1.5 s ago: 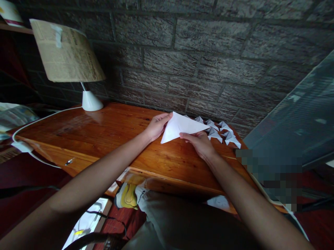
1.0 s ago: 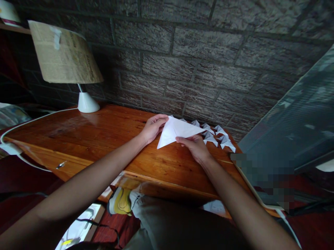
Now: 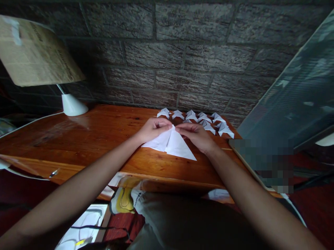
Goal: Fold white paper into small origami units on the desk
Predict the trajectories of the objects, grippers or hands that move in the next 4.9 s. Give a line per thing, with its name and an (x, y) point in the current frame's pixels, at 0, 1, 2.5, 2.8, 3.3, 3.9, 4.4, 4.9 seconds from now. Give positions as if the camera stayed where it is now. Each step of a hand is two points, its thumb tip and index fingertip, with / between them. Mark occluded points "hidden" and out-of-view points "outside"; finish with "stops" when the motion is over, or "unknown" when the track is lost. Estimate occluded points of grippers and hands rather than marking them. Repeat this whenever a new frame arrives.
right hand: (176, 129)/(175, 128) (172, 137)/(172, 121) (169, 129)/(167, 124) (173, 126)/(169, 122) (175, 126)/(172, 124) (170, 132)/(170, 129) stops

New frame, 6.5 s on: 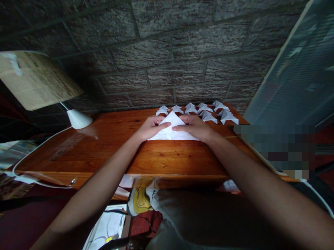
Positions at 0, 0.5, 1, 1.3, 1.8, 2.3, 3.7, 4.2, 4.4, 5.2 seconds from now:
large white folded paper triangle: (172, 129) (175, 129) (178, 127) (181, 124) (185, 120) (185, 122) (174, 138) (168, 134) (166, 135) (169, 119)
left hand: (172, 125)/(168, 129) (173, 129)/(168, 135) (174, 126)/(168, 134) (171, 125)/(167, 131) (167, 121)/(166, 127) (167, 123)/(168, 126) (170, 124)/(174, 121) (170, 116)/(168, 122) (174, 122)/(168, 128) (167, 115)/(169, 117)
right hand: (172, 129)/(173, 126) (173, 129)/(173, 128) (175, 128)/(174, 125) (177, 125)/(178, 122) (181, 119)/(181, 116) (180, 123)/(180, 119) (173, 139)/(174, 136) (170, 140)/(172, 139) (169, 141)/(172, 140) (181, 117)/(183, 118)

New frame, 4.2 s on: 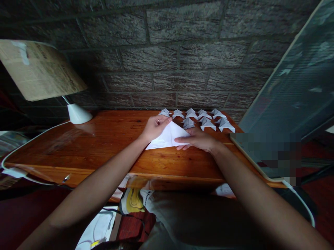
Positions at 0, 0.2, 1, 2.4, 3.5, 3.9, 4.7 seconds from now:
large white folded paper triangle: (171, 136) (169, 137) (172, 123) (173, 130) (173, 134) (174, 134) (178, 127)
left hand: (175, 119)/(171, 125) (178, 125)/(170, 131) (172, 118)/(172, 121) (170, 116)/(169, 118) (173, 117)/(168, 127) (174, 119)/(164, 130) (175, 122)/(172, 129)
right hand: (172, 143)/(174, 141) (172, 143)/(174, 142) (184, 121)/(185, 123) (175, 133)/(177, 135) (175, 130)/(178, 135) (174, 131)/(179, 138) (180, 123)/(179, 126)

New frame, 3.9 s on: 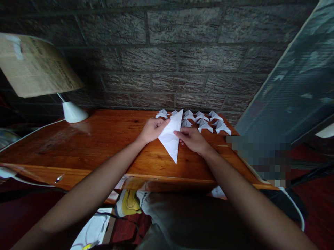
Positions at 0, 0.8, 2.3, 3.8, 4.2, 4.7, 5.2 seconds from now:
large white folded paper triangle: (172, 135) (176, 128) (176, 127) (173, 127) (171, 128) (168, 151) (165, 145)
left hand: (172, 120)/(162, 131) (173, 123)/(170, 130) (177, 126)/(176, 129) (166, 114)/(166, 116) (164, 113)/(163, 117) (176, 126)/(170, 132) (171, 119)/(165, 130)
right hand: (172, 132)/(177, 139) (178, 124)/(177, 127) (176, 127)/(175, 130) (175, 127)/(179, 136) (173, 128)/(178, 137) (169, 148)/(172, 150) (165, 139)/(173, 147)

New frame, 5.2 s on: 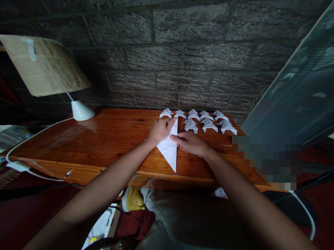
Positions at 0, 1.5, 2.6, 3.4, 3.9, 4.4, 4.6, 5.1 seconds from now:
large white folded paper triangle: (169, 144) (169, 141) (178, 131) (179, 126) (179, 122) (201, 110) (198, 111) (193, 113)
left hand: (176, 118)/(170, 129) (175, 116)/(172, 125) (177, 123)/(173, 129) (176, 124)/(176, 119) (177, 123)/(177, 120) (183, 134)/(183, 135) (182, 125)/(179, 132) (182, 121)/(174, 129)
right hand: (170, 138)/(177, 146) (172, 136)/(180, 145) (180, 127)/(185, 137) (182, 123)/(187, 136) (182, 124)/(184, 134) (201, 112)/(201, 124) (199, 112)/(200, 124) (196, 113)/(198, 126)

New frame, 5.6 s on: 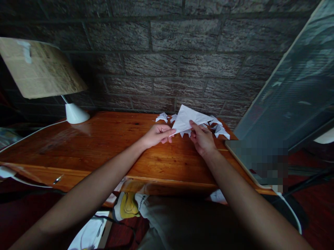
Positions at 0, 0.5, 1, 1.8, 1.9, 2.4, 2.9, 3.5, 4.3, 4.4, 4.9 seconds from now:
large white folded paper triangle: (187, 119) (171, 130) (179, 137) (176, 132) (176, 136) (174, 134) (171, 133) (174, 132) (177, 130) (176, 130) (173, 132)
left hand: (178, 131)/(173, 138) (171, 123)/(172, 124) (176, 138)/(177, 134) (176, 132)/(175, 130) (178, 136)/(175, 132) (172, 125)/(170, 120) (171, 122)/(168, 123) (172, 123)/(168, 123) (174, 128)/(172, 125) (175, 128)/(172, 127) (174, 125)/(171, 124)
right hand: (189, 119)/(194, 130) (173, 131)/(177, 138) (188, 120)/(190, 127) (187, 126)/(190, 123) (190, 126)/(193, 122) (192, 121)/(193, 115) (175, 133)/(177, 128) (175, 132)/(175, 130) (181, 128)/(184, 126) (180, 129)/(184, 126) (177, 131)/(179, 128)

